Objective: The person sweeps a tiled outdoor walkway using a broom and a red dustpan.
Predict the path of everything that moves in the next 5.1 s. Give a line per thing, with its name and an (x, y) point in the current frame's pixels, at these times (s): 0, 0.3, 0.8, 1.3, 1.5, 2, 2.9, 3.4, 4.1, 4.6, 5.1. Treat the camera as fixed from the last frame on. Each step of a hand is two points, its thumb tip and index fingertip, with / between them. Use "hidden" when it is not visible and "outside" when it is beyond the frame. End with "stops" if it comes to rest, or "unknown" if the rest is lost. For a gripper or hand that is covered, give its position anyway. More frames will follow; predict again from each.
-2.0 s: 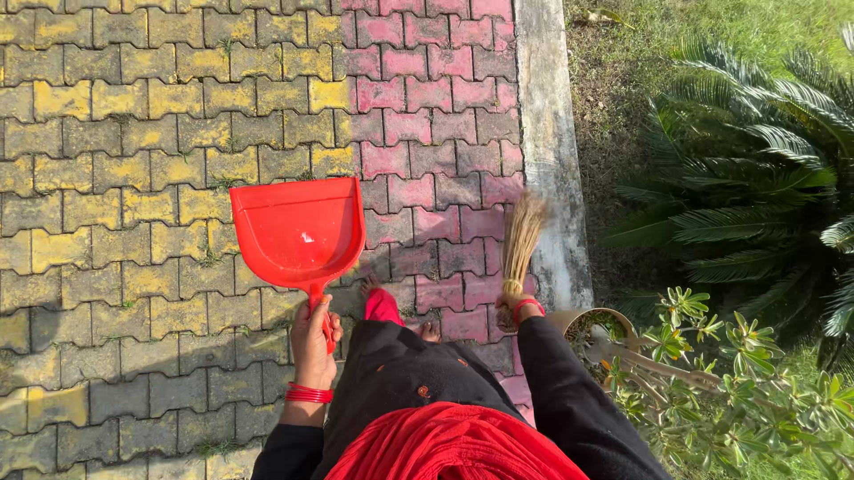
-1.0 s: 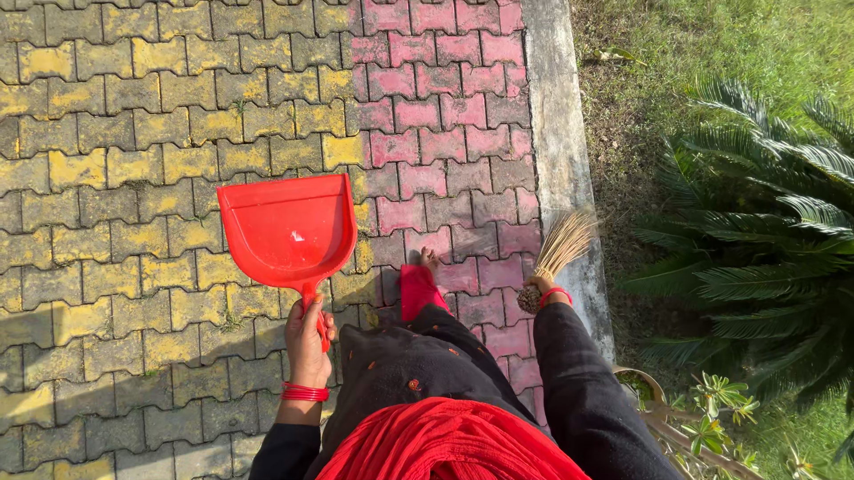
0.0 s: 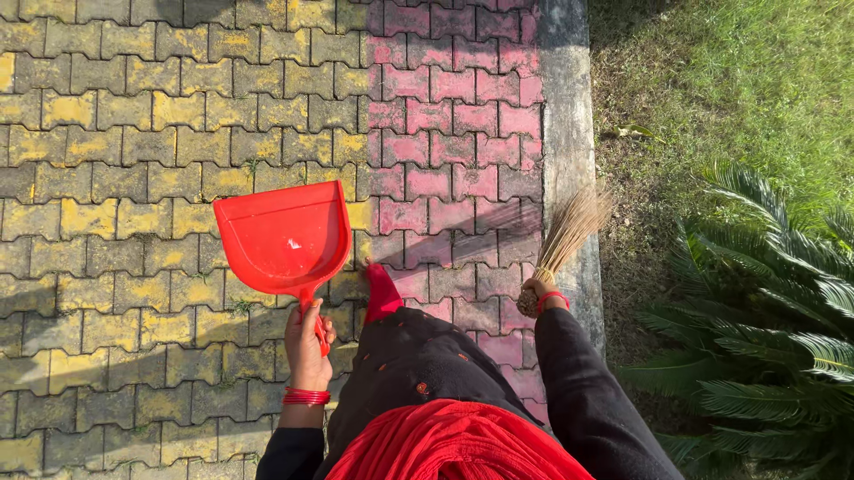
red plastic dustpan: (286, 240) (277, 165) (236, 108) (198, 77) (205, 18) outside outside outside outside outside outside
straw hand broom: (563, 247) (445, 225) (385, 168) (470, 131) (361, 121) (399, 40) (263, 17) outside outside outside outside
left hand: (315, 304)/(317, 304) (301, 234)/(303, 233) (262, 178)/(265, 180) (232, 143)/(236, 145) (238, 87)/(243, 91) (240, 42)/(245, 47) outside outside outside outside outside
right hand: (518, 279)/(523, 285) (438, 275)/(446, 276) (438, 245)/(446, 215) (434, 170)/(441, 180) (395, 181)/(406, 172) (431, 121)/(440, 114) (338, 53)/(333, 35) outside outside outside outside

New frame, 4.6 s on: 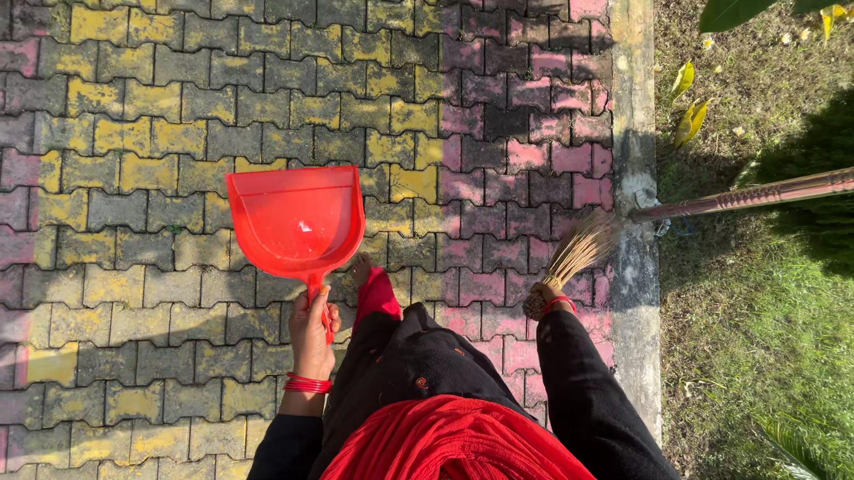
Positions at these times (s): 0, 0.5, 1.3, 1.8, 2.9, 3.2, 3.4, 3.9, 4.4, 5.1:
red plastic dustpan: (298, 224) (262, 107) (209, 71) outside outside outside outside outside outside outside
straw hand broom: (571, 260) (339, 224) (447, 136) (356, 112) (298, 5) outside outside outside outside outside
left hand: (323, 290)/(325, 290) (280, 186)/(282, 187) (240, 141)/(245, 143) (270, 35)/(273, 37) outside outside outside outside outside outside
right hand: (522, 280)/(525, 288) (403, 273)/(403, 255) (428, 201)/(441, 199) (418, 154)/(418, 138) (362, 56)/(376, 45) (417, 28)/(439, 30) outside/(453, 12) outside outside outside

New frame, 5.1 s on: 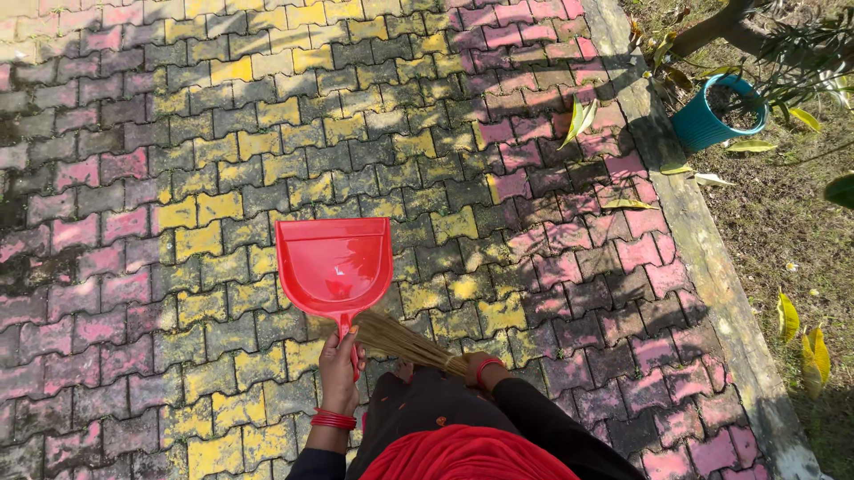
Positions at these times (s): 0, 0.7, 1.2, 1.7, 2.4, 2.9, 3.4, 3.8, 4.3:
red plastic dustpan: (335, 268) (312, 223) (343, 138) (317, 119) (284, 26) (266, 28) outside outside outside
straw hand broom: (402, 343) (544, 245) (412, 225) (562, 161) (367, 130) (500, 96) (359, 69) (468, 23) (417, 23)
left hand: (353, 331)/(355, 328) (335, 275)/(338, 274) (364, 193)/(366, 194) (338, 169)/(342, 171) (295, 76)/(299, 81) (280, 71)/(284, 73) outside outside outside
right hand: (467, 383)/(464, 361) (500, 273)/(509, 275) (470, 252)/(464, 236) (517, 194)/(525, 204) (417, 166)/(422, 154) (456, 117)/(468, 126) (414, 91)/(417, 83) (468, 69)/(482, 77) (420, 61)/(431, 67)

